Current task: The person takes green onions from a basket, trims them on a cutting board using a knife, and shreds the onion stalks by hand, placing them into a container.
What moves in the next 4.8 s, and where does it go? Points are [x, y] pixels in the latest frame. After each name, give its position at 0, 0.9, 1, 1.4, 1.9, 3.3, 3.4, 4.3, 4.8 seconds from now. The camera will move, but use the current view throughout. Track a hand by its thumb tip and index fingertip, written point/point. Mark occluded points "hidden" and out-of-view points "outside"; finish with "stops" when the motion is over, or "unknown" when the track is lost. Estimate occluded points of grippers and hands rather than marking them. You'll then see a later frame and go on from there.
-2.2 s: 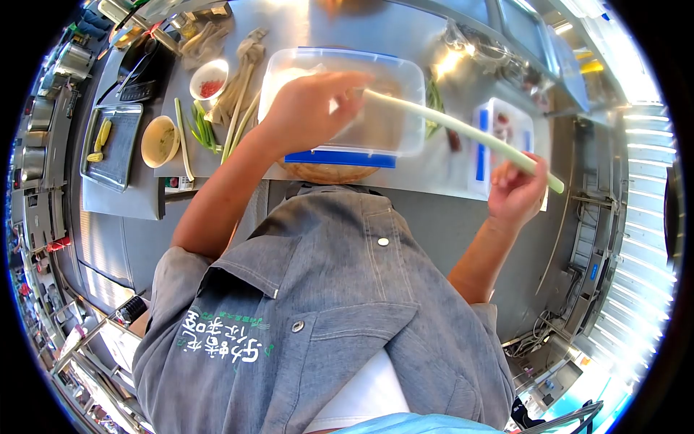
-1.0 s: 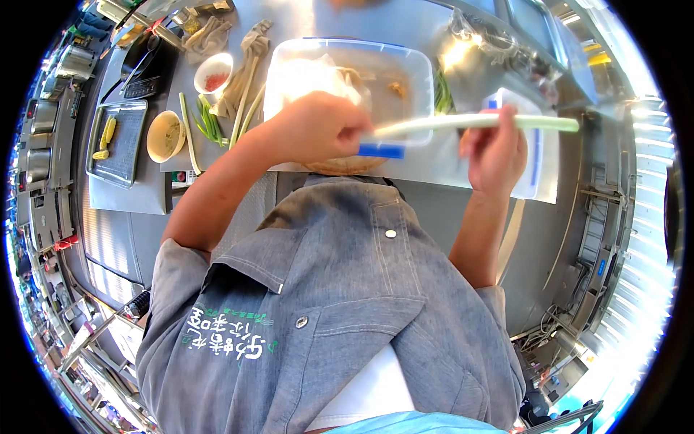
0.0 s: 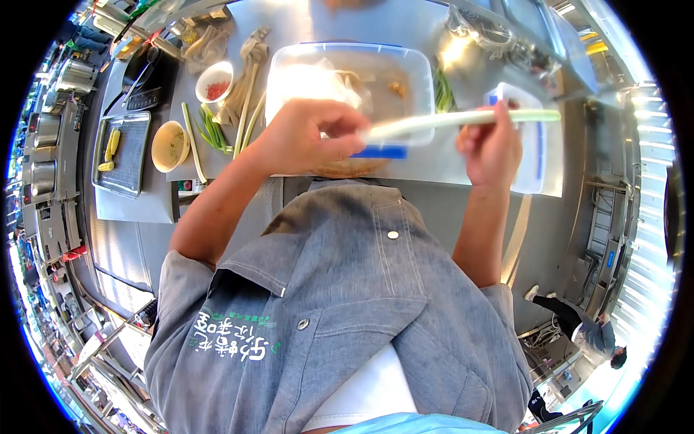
green onion stalk: [458, 118] [422, 117] [425, 122] [441, 110] [417, 92] [393, 106] [386, 105] [186, 134] [208, 138]
left hand: [356, 138]/[362, 128] [323, 92]/[317, 87] [338, 96]/[337, 95] [347, 86]/[342, 86] outside [331, 110]/[340, 124] [330, 119]/[336, 124] [207, 170]/[195, 161] [222, 113]/[220, 109]
right hand: [506, 104]/[483, 113] [448, 124]/[435, 87] [396, 126]/[400, 96] [382, 116]/[389, 100] [366, 126]/[371, 113] [390, 99]/[378, 103] [387, 96]/[376, 100] [323, 105]/[317, 102] [335, 110]/[326, 107]

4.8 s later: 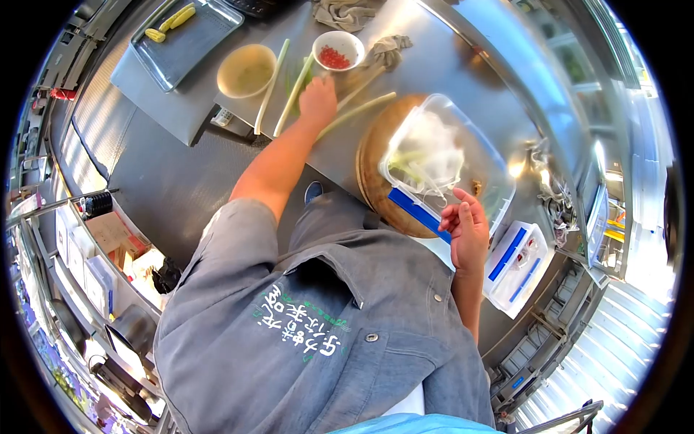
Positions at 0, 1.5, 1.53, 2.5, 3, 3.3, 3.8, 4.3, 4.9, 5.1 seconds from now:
green onion stalk: [347, 99] [433, 145] [447, 153] [506, 245] [524, 247] [568, 274] [512, 248] [502, 246] [493, 246] [490, 244]
left hand: [329, 89]/[327, 83] [455, 139]/[463, 140] [467, 147]/[474, 149] [529, 266]/[526, 267] [458, 209]/[457, 206] [423, 170]/[423, 164] [526, 273]/[541, 263] [520, 270]/[529, 266] [520, 275]/[523, 263] [518, 277]/[525, 267]
right hand: [465, 205]/[455, 192] [474, 236]/[498, 211] [476, 240]/[503, 215] [508, 263]/[530, 254] [572, 295]/[572, 278] [595, 341]/[600, 323] [559, 302]/[562, 287] [554, 303]/[554, 287] [545, 298]/[545, 280] [543, 299]/[543, 280]

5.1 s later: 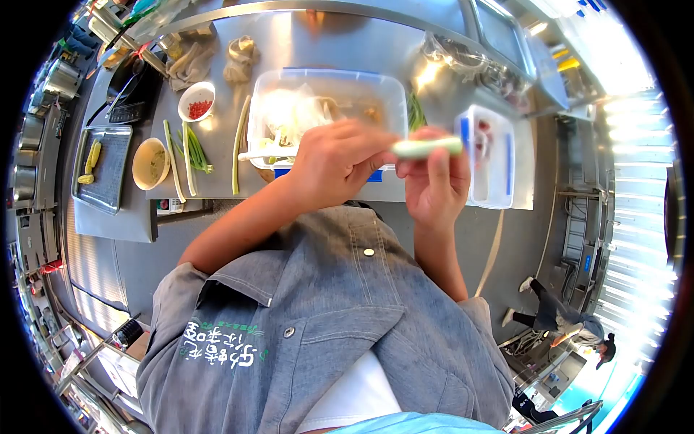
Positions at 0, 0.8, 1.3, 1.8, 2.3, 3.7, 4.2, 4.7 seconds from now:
green onion stalk: [358, 150] [350, 144] [351, 151] [353, 152] [338, 147] [476, 104] [412, 115] [368, 138]
left hand: [388, 157]/[390, 140] [385, 145]/[380, 133] [385, 154]/[383, 147] [381, 144]/[375, 147] [381, 138]/[371, 139] [303, 131]/[307, 121] [328, 129]/[321, 128] [412, 151]/[424, 129]
right hand: [444, 156]/[425, 136] [432, 154]/[420, 131] [424, 162]/[413, 144] [417, 166]/[405, 142] [391, 150]/[394, 127] [562, 174]/[544, 154] [515, 158]/[491, 138] [464, 147]/[437, 136]

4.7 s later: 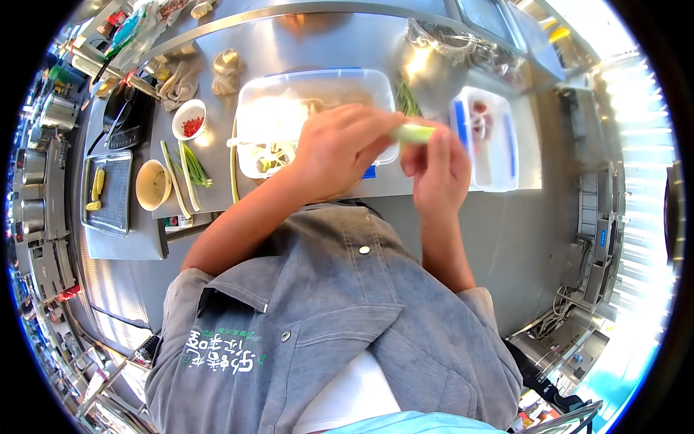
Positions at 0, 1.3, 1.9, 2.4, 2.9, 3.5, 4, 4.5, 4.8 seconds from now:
green onion stalk: [336, 137] [339, 135] [419, 103] [402, 112] [339, 128] [394, 121] [471, 125] [426, 139] [404, 141]
left hand: [386, 143]/[394, 117] [392, 141]/[391, 138] [295, 143]/[289, 142] [339, 130]/[326, 117] [374, 133]/[381, 112] [258, 116]/[254, 116] [279, 119]/[271, 113] [344, 151]/[347, 128] [337, 153]/[342, 135]
right hand: [440, 130]/[410, 123] [429, 134]/[419, 123] [542, 140]/[529, 129] [507, 135]/[495, 124] [457, 136]/[438, 128] [527, 154]/[514, 139] [588, 184]/[575, 163] [533, 144]/[510, 122] [464, 128]/[445, 141]

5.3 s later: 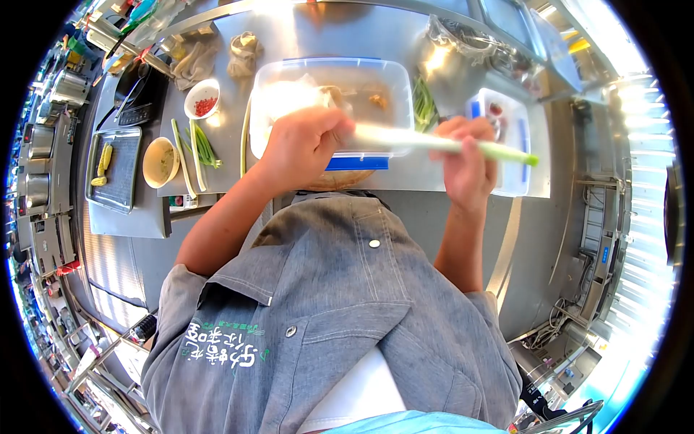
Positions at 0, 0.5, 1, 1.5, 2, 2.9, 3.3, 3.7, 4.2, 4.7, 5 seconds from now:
green onion stalk: [428, 142] [420, 131] [424, 133] [457, 119] [459, 133] [319, 125] [197, 145] [180, 145] stops
green onion stalk: [243, 138] [243, 138] [243, 138] [243, 138] [243, 138] [243, 138] [243, 138] [243, 138] [239, 138] [307, 64] [367, 57]
left hand: [346, 126]/[342, 127] [348, 118]/[342, 113] [351, 120]/[352, 112] [264, 83]/[276, 89] [339, 119]/[349, 109] [229, 175]/[236, 175] [206, 198]/[211, 194] [186, 173]/[181, 172] [239, 165]/[239, 167] [258, 146]/[262, 135] [299, 109]/[304, 97]
right hand: [466, 141]/[453, 132] [395, 134]/[411, 118] [387, 130]/[400, 118] [500, 131]/[506, 127] [484, 143]/[486, 127] [402, 90]/[396, 78] [331, 114]/[323, 99] [329, 118]/[319, 111] [354, 119]/[343, 110] [349, 47]/[342, 26] [416, 29]/[403, 23]

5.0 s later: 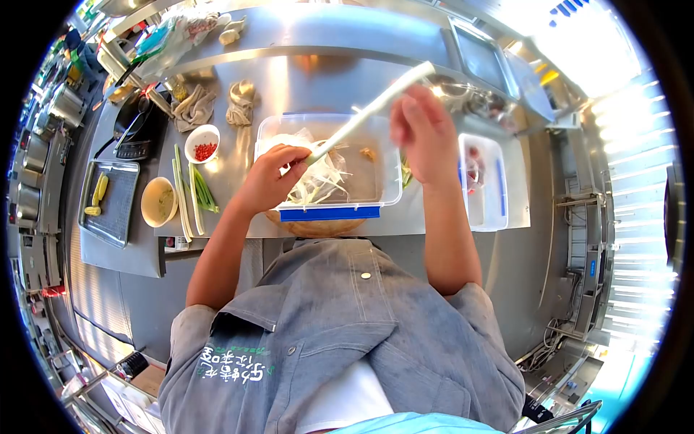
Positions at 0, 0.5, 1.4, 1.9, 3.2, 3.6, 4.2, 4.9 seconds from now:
green onion stalk: [361, 116] [379, 146] [458, 150] [449, 160] [360, 132] [385, 124] [461, 147] [444, 171]
left hand: [304, 165]/[308, 154] [386, 157]/[389, 134] [293, 152]/[289, 154] [324, 151]/[324, 137] [282, 119]/[294, 116] [320, 129]/[328, 131] [282, 146]/[280, 149] [353, 179]/[356, 170]
right hand: [407, 99]/[396, 92] [415, 138]/[413, 141] [533, 177]/[522, 160] [533, 176]/[517, 161] [423, 150]/[410, 147] [379, 141]/[380, 123] [548, 167]/[540, 151] [539, 194]/[529, 160]

